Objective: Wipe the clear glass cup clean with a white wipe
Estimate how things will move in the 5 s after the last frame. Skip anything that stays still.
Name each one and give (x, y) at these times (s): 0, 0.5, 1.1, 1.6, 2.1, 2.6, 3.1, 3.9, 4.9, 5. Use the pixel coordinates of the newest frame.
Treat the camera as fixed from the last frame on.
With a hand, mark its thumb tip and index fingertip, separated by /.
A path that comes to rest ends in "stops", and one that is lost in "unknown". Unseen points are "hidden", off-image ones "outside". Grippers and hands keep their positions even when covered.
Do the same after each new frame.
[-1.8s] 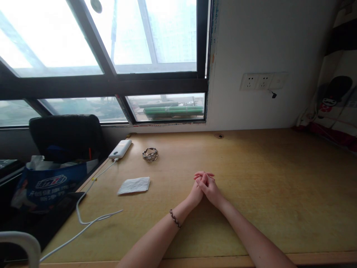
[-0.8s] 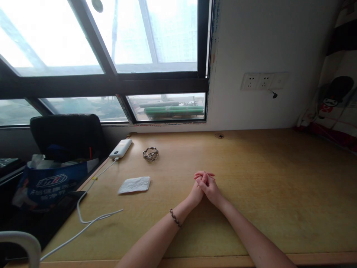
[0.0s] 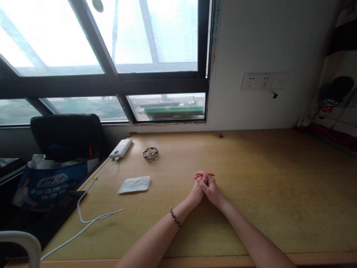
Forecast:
clear faceted glass cup: (151, 154) (151, 154) (151, 154) (151, 154) (151, 154) (151, 154) (150, 156) (200, 171) (201, 176) (202, 177)
white wipe: (134, 185) (134, 185) (134, 185) (128, 188) (165, 168) (211, 172) (208, 173) (210, 176) (209, 179) (210, 181)
left hand: (206, 175)/(212, 176) (206, 175)/(212, 176) (207, 180)/(209, 171) (157, 179)/(156, 173) (164, 177)/(167, 171) (178, 170)/(177, 165) (151, 153)/(153, 154) (200, 176)/(198, 175) (208, 185)/(204, 177) (208, 186)/(205, 178)
right hand: (199, 179)/(196, 176) (199, 179)/(196, 176) (203, 179)/(205, 166) (205, 177)/(204, 172) (203, 178)/(201, 178) (209, 174)/(208, 174) (210, 172)/(208, 176) (216, 169)/(209, 172) (211, 175)/(209, 171) (210, 175)/(208, 170)

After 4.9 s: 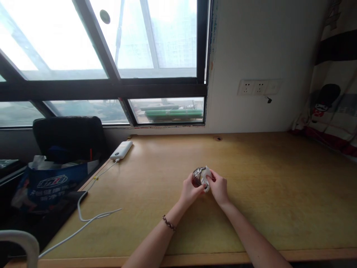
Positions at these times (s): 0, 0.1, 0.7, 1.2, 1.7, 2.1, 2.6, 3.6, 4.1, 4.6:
white wipe: (206, 178) (207, 180) (217, 168) (209, 179) (206, 177) (208, 180) (209, 179) (209, 181) (207, 180) (205, 180)
left hand: (206, 185)/(202, 177) (206, 185)/(203, 178) (197, 176)/(196, 180) (203, 183)/(199, 181) (200, 178)/(199, 178) (209, 193)/(202, 182) (209, 192)/(202, 168) (207, 189)/(201, 165) (201, 177)/(204, 178) unknown
right hand: (208, 175)/(206, 172) (208, 175)/(206, 171) (219, 168)/(215, 164) (204, 176)/(206, 181) (204, 177)/(203, 177) (208, 180)/(206, 183) (207, 179)/(206, 182) (207, 177)/(206, 183) (206, 178)/(207, 184) (207, 181)/(205, 183)

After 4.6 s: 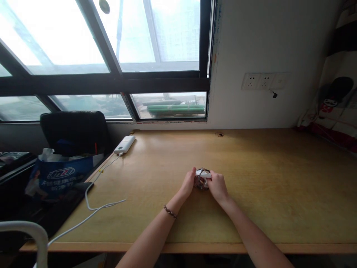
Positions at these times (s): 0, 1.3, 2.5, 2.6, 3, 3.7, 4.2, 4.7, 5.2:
white wipe: (205, 174) (211, 174) (207, 174) (209, 175) (211, 173) (209, 172) (211, 173) (209, 175) (213, 171)
right hand: (208, 175)/(206, 178) (213, 172)/(213, 165) (207, 172)/(209, 163) (208, 174)/(208, 165) (213, 171)/(212, 164) (213, 173)/(212, 162) (211, 173)/(211, 159) (210, 174)/(205, 166) (217, 175)/(213, 162)

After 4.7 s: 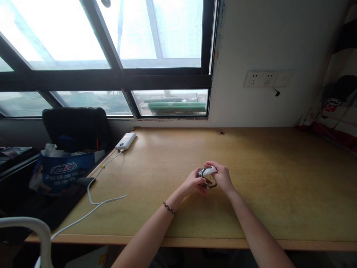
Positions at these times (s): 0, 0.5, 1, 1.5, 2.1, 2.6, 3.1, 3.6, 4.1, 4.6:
clear faceted glass cup: (207, 177) (208, 169) (198, 165) (196, 166) (205, 175) (195, 171) (201, 171) (198, 168) (199, 174) (200, 174)
white wipe: (209, 172) (213, 168) (209, 169) (209, 172) (212, 174) (207, 173) (212, 164) (204, 173) (208, 169) (209, 169)
left hand: (206, 181)/(209, 171) (211, 178)/(209, 164) (195, 164)/(198, 160) (189, 160)/(200, 162) (204, 171)/(207, 164) (189, 163)/(203, 168) (191, 163)/(205, 165) (193, 163)/(204, 165) (194, 165)/(204, 166) (195, 165)/(205, 168)
right hand: (210, 171)/(205, 164) (217, 173)/(214, 159) (208, 169)/(208, 161) (207, 170)/(209, 161) (213, 164)/(206, 161) (207, 166)/(200, 161) (211, 163)/(206, 157) (203, 172)/(202, 159) (208, 166)/(206, 158) (206, 166)/(203, 162)

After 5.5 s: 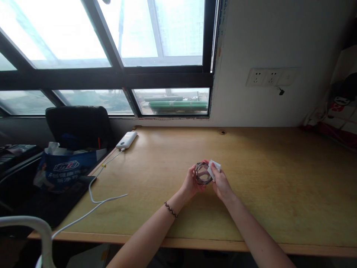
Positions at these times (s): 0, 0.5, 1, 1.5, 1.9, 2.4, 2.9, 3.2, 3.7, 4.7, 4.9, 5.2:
clear faceted glass cup: (202, 173) (199, 166) (198, 165) (194, 163) (195, 163) (194, 168) (200, 184) (198, 176) (197, 168) (195, 175) (195, 176) (198, 172)
white wipe: (214, 169) (219, 167) (221, 165) (206, 167) (205, 167) (203, 168) (204, 177) (203, 175) (201, 174) (200, 181) (199, 185) (194, 178)
left hand: (196, 165)/(207, 167) (201, 170)/(196, 158) (203, 176)/(195, 157) (201, 173)/(192, 156) (193, 165)/(194, 157) (187, 160)/(200, 166) (199, 169)/(208, 183) (194, 165)/(203, 173) (193, 163)/(199, 167) unknown
right hand: (212, 163)/(205, 161) (222, 162)/(214, 161) (226, 160)/(225, 159) (211, 171)/(208, 166) (211, 173)/(204, 165) (210, 173)/(202, 166) (208, 175)/(200, 172) (208, 171)/(203, 169) (202, 175)/(197, 173) (202, 176)/(198, 171) (199, 180)/(195, 173) (197, 180)/(195, 172)

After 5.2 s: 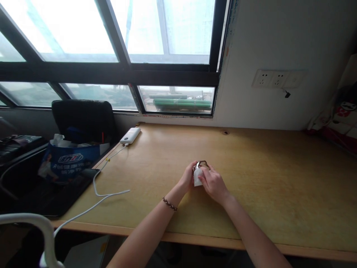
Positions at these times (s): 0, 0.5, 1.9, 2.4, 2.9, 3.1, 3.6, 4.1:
clear faceted glass cup: (201, 170) (205, 166) (205, 168) (202, 167) (202, 163) (203, 163) (210, 166) (249, 156)
white wipe: (197, 176) (203, 172) (201, 177) (225, 169) (219, 176) (216, 179) (216, 180) (258, 169)
left hand: (197, 162)/(202, 167) (199, 165)/(202, 160) (198, 161)/(204, 159) (194, 159)/(204, 159) (198, 162)/(201, 157) (200, 163)/(201, 158) (208, 171)/(207, 159) (212, 176)/(215, 167)
right hand: (201, 177)/(198, 170) (207, 175)/(206, 169) (204, 182)/(199, 174) (227, 167)/(226, 166) (217, 164)/(215, 164) (213, 164)/(209, 167) (215, 166)/(214, 162) (257, 157)/(255, 155)

